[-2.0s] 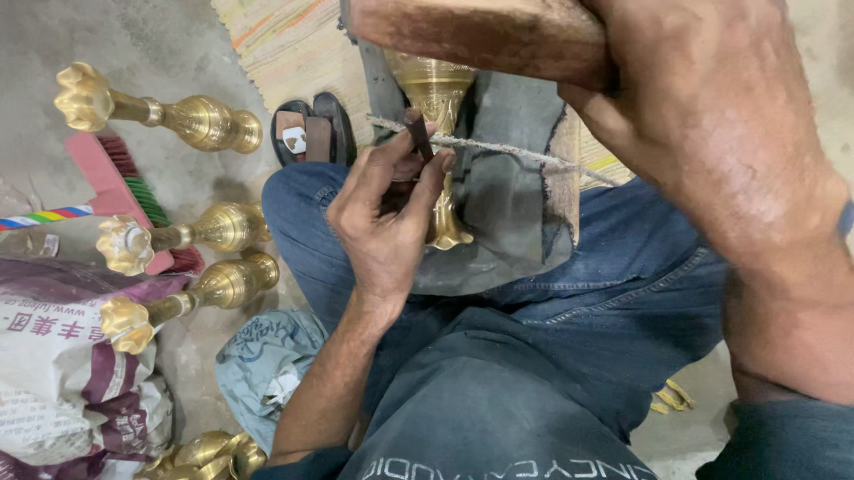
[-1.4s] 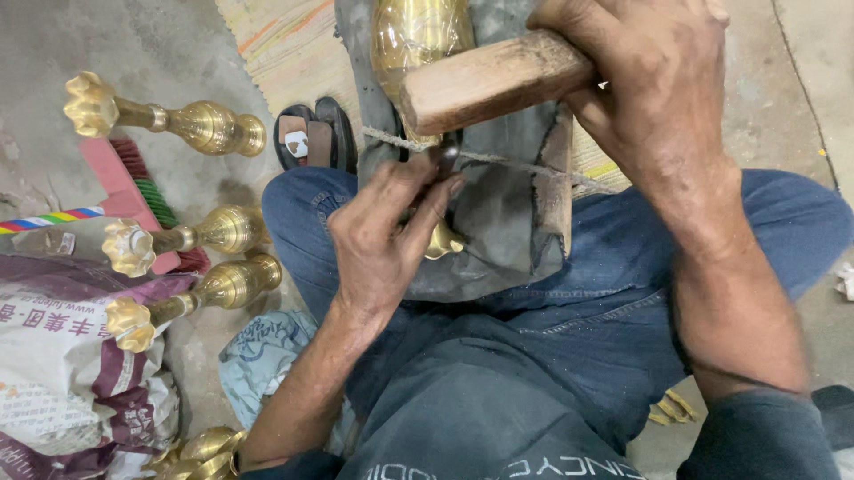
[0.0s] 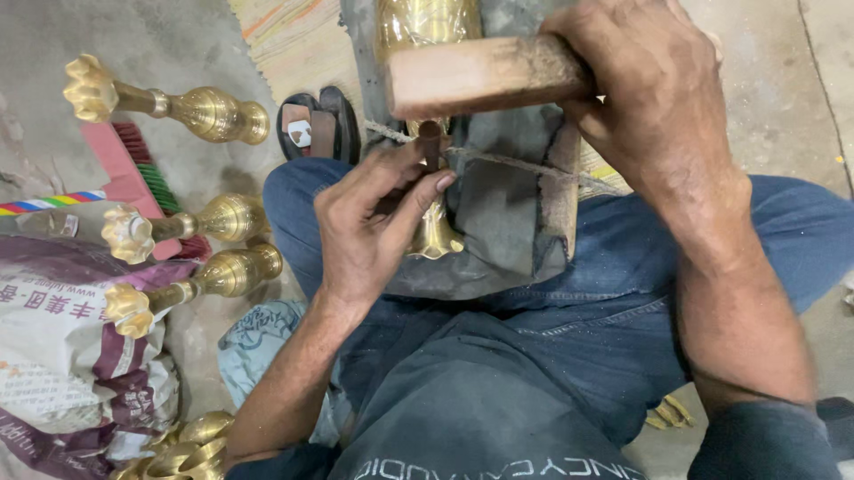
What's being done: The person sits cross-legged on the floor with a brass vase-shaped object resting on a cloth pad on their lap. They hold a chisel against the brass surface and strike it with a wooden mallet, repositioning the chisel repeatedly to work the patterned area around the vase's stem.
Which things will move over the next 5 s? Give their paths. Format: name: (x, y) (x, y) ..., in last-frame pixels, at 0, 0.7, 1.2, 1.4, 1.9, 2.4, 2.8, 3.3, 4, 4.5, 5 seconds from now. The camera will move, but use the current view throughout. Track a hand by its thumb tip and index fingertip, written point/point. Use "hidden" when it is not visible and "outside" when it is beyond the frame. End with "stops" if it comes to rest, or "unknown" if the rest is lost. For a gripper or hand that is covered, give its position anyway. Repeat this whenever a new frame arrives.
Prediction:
wooden mallet: (520, 71) (539, 88) (560, 44) (543, 52) (551, 55) (530, 82) (529, 88) (582, 51) (530, 98) (590, 88) (636, 55)
dark metal chisel: (431, 149) (442, 157) (443, 143) (442, 144) (444, 143) (443, 150) (443, 154) (447, 146) (447, 155) (478, 136) (498, 123)
left hand: (444, 181)/(425, 148) (453, 179)/(438, 142) (452, 179)/(436, 137) (451, 177)/(436, 136) (450, 181)/(439, 141) (453, 180)/(441, 142) (453, 181)/(443, 143) (449, 185)/(438, 145) (450, 180)/(441, 144) (479, 172)/(468, 135) (498, 162)/(492, 125)
right hand: (577, 92)/(569, 40) (553, 82)/(593, 61) (561, 106)/(561, 58) (554, 96)/(560, 43) (558, 96)/(573, 49) (557, 92)/(584, 53) (550, 95)/(594, 54) (554, 95)/(582, 49) (565, 106)/(585, 64) (620, 115)/(636, 77) (636, 129)/(669, 94)

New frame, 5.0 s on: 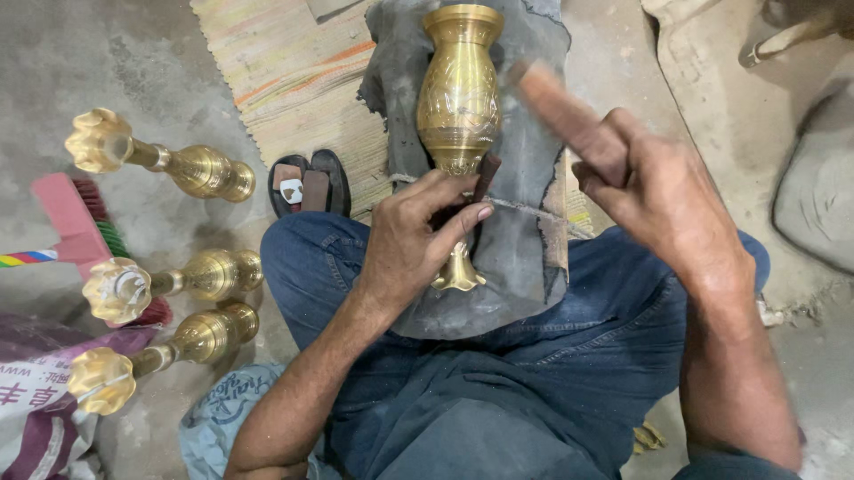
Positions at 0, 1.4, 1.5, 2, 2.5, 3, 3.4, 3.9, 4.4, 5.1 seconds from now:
wooden mallet: (584, 133) (560, 142) (550, 168) (565, 181) (654, 144) (611, 159) (625, 158) (570, 191) (596, 184) (595, 177)
dark metal chisel: (484, 181) (470, 196) (469, 204) (487, 197) (486, 193) (487, 194) (486, 196) (484, 201) stops
left hand: (488, 213)/(478, 184) (477, 228)/(464, 201) (477, 227)/(462, 202) (483, 227)/(487, 192) (480, 227)/(482, 191) (481, 227)/(485, 191) (479, 227)/(484, 190) (477, 230)/(485, 190) stops
right hand: (590, 188)/(612, 161) (587, 183)/(599, 148) (585, 186)/(598, 155) (577, 206)/(583, 160) (585, 188)/(614, 168) (586, 203)/(616, 186) (583, 205)/(612, 174) (582, 214)/(616, 184) (591, 212)/(614, 186) (596, 212)/(625, 182)

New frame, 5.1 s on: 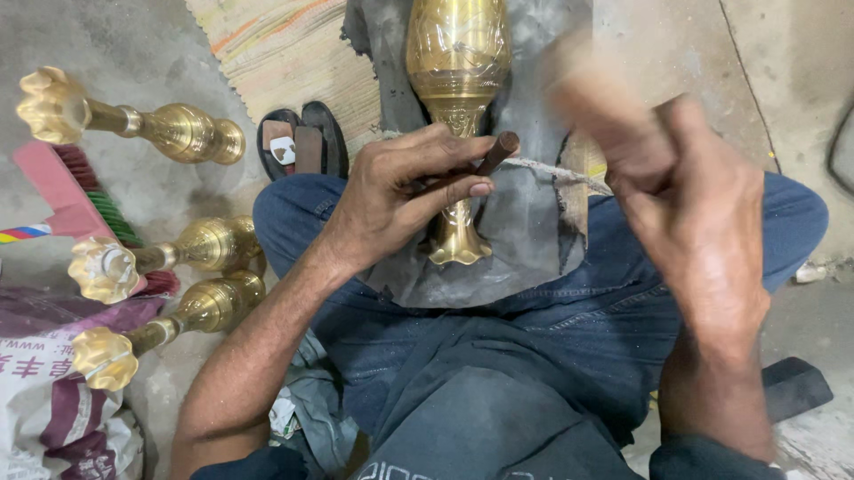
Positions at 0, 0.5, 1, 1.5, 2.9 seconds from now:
wooden mallet: (621, 123) (655, 125) (686, 118) (618, 155) (597, 119)
dark metal chisel: (492, 157) (498, 158) (526, 169) (525, 178) (487, 155)
left hand: (481, 195)/(491, 148) (488, 195)/(496, 148) (508, 201)/(522, 160) (516, 200)/(535, 160) (485, 188)/(485, 146)
right hand: (619, 164)/(656, 128) (625, 157)/(668, 128) (615, 138)/(640, 131) (624, 156)/(650, 143) (630, 146)/(649, 101)

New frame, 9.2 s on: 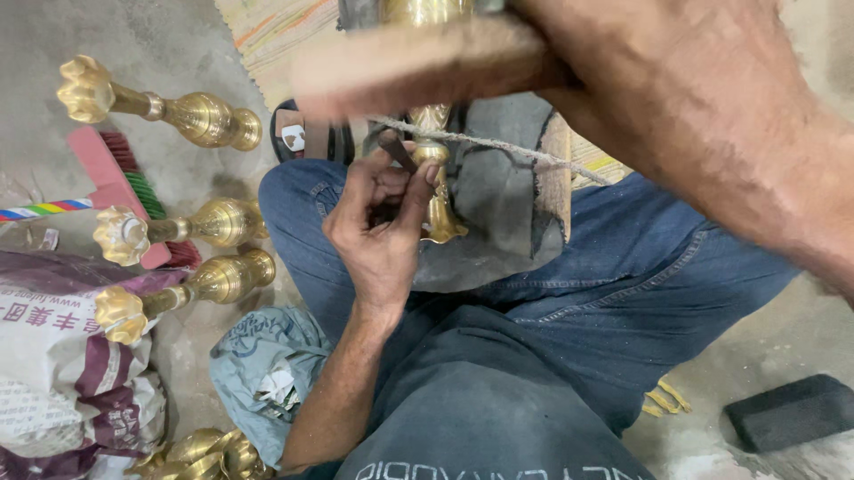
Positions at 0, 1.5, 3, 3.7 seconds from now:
wooden mallet: hidden (486, 148) (499, 186) (511, 169)
left hand: (429, 172)/(401, 173) (420, 203)/(393, 190) (411, 219)/(388, 207) (419, 222)/(385, 197)

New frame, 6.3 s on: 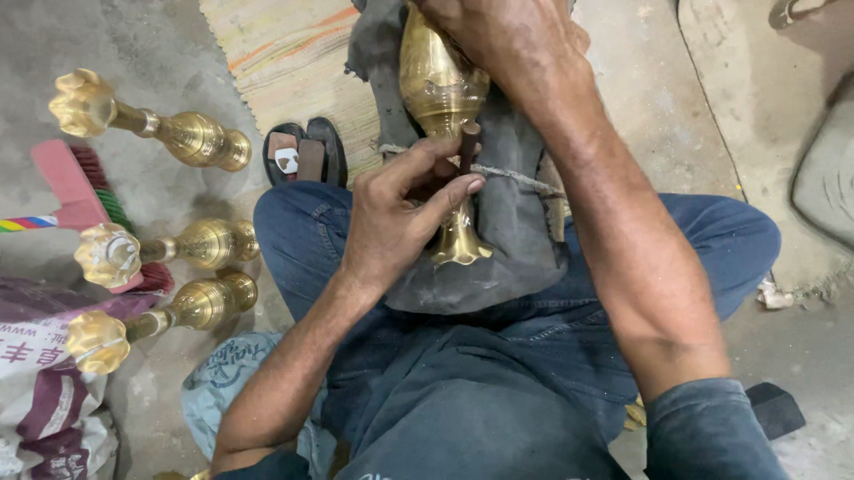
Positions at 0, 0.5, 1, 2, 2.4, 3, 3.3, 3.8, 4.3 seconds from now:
wooden mallet: hidden (535, 30) (584, 118) (581, 135) (626, 119) (646, 103) (582, 145) (612, 132) (608, 131)
dark metal chisel: (467, 151) (494, 147) (495, 148) (500, 146) (500, 151) (504, 151) stops
left hand: (474, 187)/(464, 147) (492, 180)/(488, 145) (492, 181)/(487, 142) (494, 180)/(494, 145) (492, 187)/(494, 151) (493, 189)/(493, 157) (497, 184)/(497, 152) (489, 189)/(493, 156) (498, 185)/(503, 154)

